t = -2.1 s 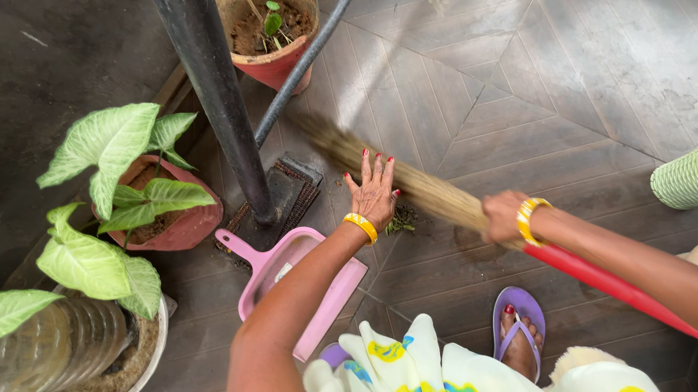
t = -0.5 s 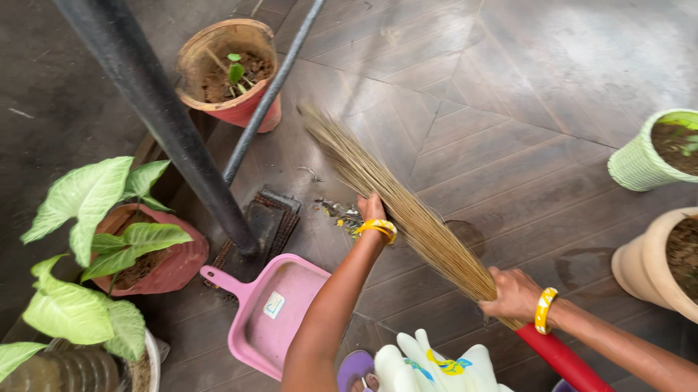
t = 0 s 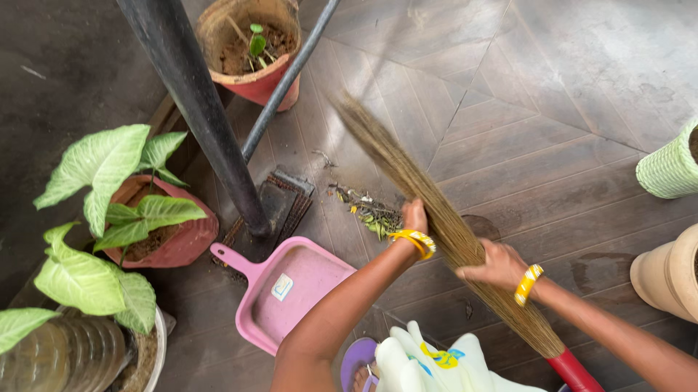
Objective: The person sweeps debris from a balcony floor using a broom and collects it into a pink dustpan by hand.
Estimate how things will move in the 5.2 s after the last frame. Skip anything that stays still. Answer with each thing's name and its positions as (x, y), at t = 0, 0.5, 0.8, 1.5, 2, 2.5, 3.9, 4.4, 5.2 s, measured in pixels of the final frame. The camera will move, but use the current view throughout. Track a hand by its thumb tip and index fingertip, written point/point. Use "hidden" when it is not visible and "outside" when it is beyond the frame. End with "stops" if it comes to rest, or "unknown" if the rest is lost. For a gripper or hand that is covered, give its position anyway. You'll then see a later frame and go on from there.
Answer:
grass broom with red handle: (507, 305) (490, 300) (466, 282) (509, 257) (450, 265) (433, 230) (499, 282) (506, 325) (474, 329)
left hand: (419, 196)/(424, 197) (412, 181)/(405, 189) (399, 184)/(393, 189) (347, 185)/(335, 181) (345, 183)/(315, 176) (329, 191)/(310, 182) (348, 198)/(333, 185) (349, 198)/(334, 184) (356, 200)/(345, 183)
right hand: (465, 275)/(474, 248) (482, 289)/(493, 254) (468, 302)/(476, 286) (488, 243)/(512, 235) (416, 243)/(432, 230) (387, 207)/(400, 199) (449, 237)/(464, 237) (448, 272)/(464, 263) (432, 278)/(448, 271)

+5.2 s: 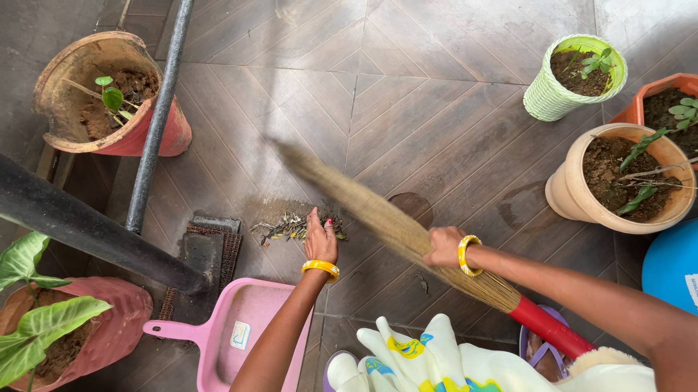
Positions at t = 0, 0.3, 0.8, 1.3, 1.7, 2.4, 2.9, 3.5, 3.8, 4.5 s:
grass broom with red handle: (485, 287) (496, 269) (465, 236) (478, 257) (479, 251) (471, 239) (470, 230) (508, 201) (542, 167) (486, 156)
left hand: (329, 219)/(312, 207) (328, 224)/(312, 209) (385, 220)/(380, 203) (429, 218)/(436, 198) (387, 212)/(398, 189) (330, 221)/(334, 204) (360, 224)/(372, 204) (354, 219)/(356, 201) (352, 219)/(353, 204) (353, 225)/(352, 206)
right hand: (429, 258)/(439, 245) (437, 238)/(448, 222) (436, 218)/(450, 202) (442, 218)/(457, 196) (448, 224)/(468, 210) (451, 248)/(475, 204) (467, 243)/(481, 215) (501, 212)/(524, 185) (532, 179)/(559, 154) (460, 243)/(466, 233)

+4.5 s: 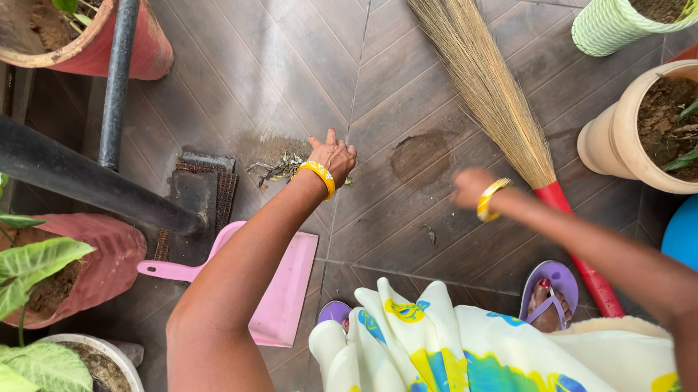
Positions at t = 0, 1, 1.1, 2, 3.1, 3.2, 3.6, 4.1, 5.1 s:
pink plastic dustpan: (273, 289) (273, 289) (273, 289) (273, 289) (273, 289) (273, 289) (273, 289) (273, 289) (267, 323)
reddish pot with arrowhead plant: (65, 269) (65, 269) (65, 269) (65, 269) (100, 337) (97, 335) (133, 254) (156, 217) (156, 217)
left hand: (345, 171)/(345, 150) (357, 153)/(350, 148) (358, 150)/(352, 148) (233, 325)/(245, 320) (131, 326)/(133, 324) (129, 313)/(114, 319) (176, 250)/(166, 251) (205, 255)/(197, 256) (240, 351)/(245, 346)
right hand: (456, 197)/(464, 187) (402, 203)/(399, 196) (392, 226)/(393, 218) (326, 263)/(324, 249) (204, 262)/(189, 253) (202, 258)/(187, 248) (193, 252)/(183, 236) (248, 264)/(240, 257) (265, 274)/(254, 253)

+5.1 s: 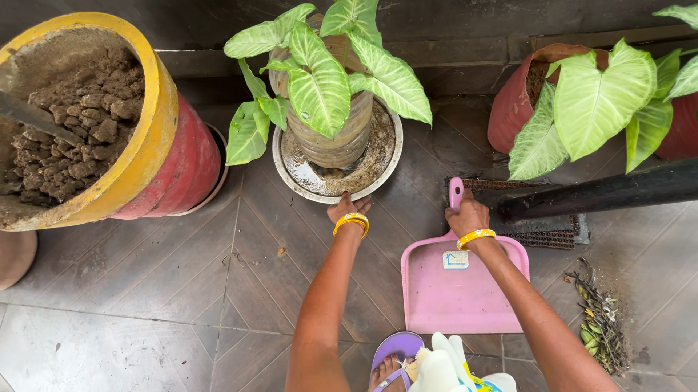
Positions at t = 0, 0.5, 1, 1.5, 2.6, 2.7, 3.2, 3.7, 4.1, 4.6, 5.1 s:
pink plastic dustpan: (460, 274) (450, 270) (420, 258) (414, 232) (529, 149) (622, 133) outside outside outside outside outside
left hand: (347, 191)/(349, 192) (344, 191)/(348, 194) (348, 194)/(350, 195) (374, 208)/(371, 217) (547, 293)/(555, 262) (617, 309)/(619, 268) outside outside outside outside outside
right hand: (448, 209)/(468, 191) (433, 211)/(441, 199) (412, 191)/(419, 170) (344, 269)/(336, 244) (542, 383)/(541, 348) outside/(604, 380) outside outside outside outside outside

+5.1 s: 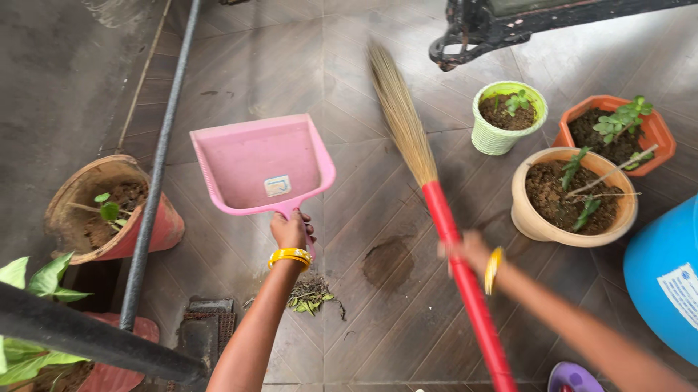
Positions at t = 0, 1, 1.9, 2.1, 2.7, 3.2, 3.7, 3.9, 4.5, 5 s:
grass broom with red handle: (425, 174) (337, 144) (352, 164) (361, 169) (373, 190) (321, 62) (300, 102) (288, 65) hidden hidden
pink plastic dustpan: (265, 169) (297, 168) (314, 151) (312, 159) (329, 194) (328, 181) (408, 266) (441, 287) (459, 349) outside
left hand: (297, 209)/(297, 212) (312, 201)/(316, 207) (327, 183)/(328, 192) (325, 193)/(326, 201) (357, 236)/(361, 237) (359, 232)/(364, 231) (451, 353)/(457, 340) outside/(501, 371) outside outside
right hand: (442, 250)/(447, 253) (396, 195)/(397, 189) (430, 237)/(434, 225) (400, 215)/(406, 204) (386, 219)/(387, 224) (415, 228)/(418, 216) (555, 347)/(542, 326) outside/(595, 366) outside outside

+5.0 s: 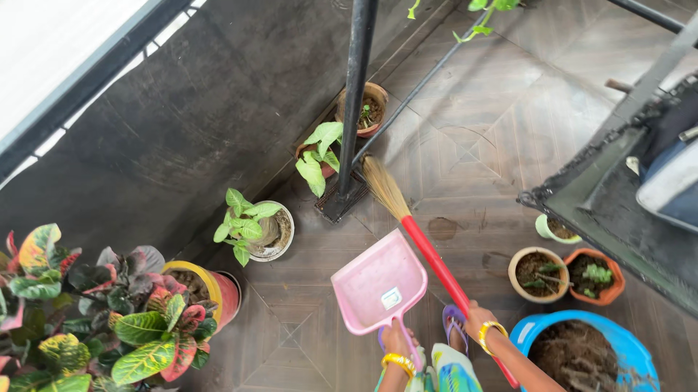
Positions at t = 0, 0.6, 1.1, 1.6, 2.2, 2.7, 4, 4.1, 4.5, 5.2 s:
grass broom with red handle: (406, 218) (428, 202) (441, 189) (462, 241) (451, 286) (422, 343) (473, 269) (483, 260) (455, 298) (387, 290)
pink plastic dustpan: (381, 286) (406, 271) (400, 284) (401, 304) (386, 390) outside (409, 373) (408, 372) (408, 378) outside
pile of leaf and twig debris: (389, 216) (389, 216) (389, 216) (393, 219) (398, 223) (350, 303) (362, 313) stops
left hand: (395, 313)/(401, 319) (424, 290)/(435, 296) (423, 304)/(436, 308) (423, 322)/(434, 329) outside outside (440, 383)/(450, 387) (440, 383)/(451, 387) (439, 387)/(448, 391) outside
right hand: (467, 315)/(470, 305) (477, 282)/(479, 281) (499, 254)/(506, 253) (571, 313)/(564, 297) (526, 360)/(520, 347) outside/(524, 379) (581, 348)/(578, 330) (568, 343)/(569, 329) (543, 353)/(538, 339) (471, 318)/(463, 302)

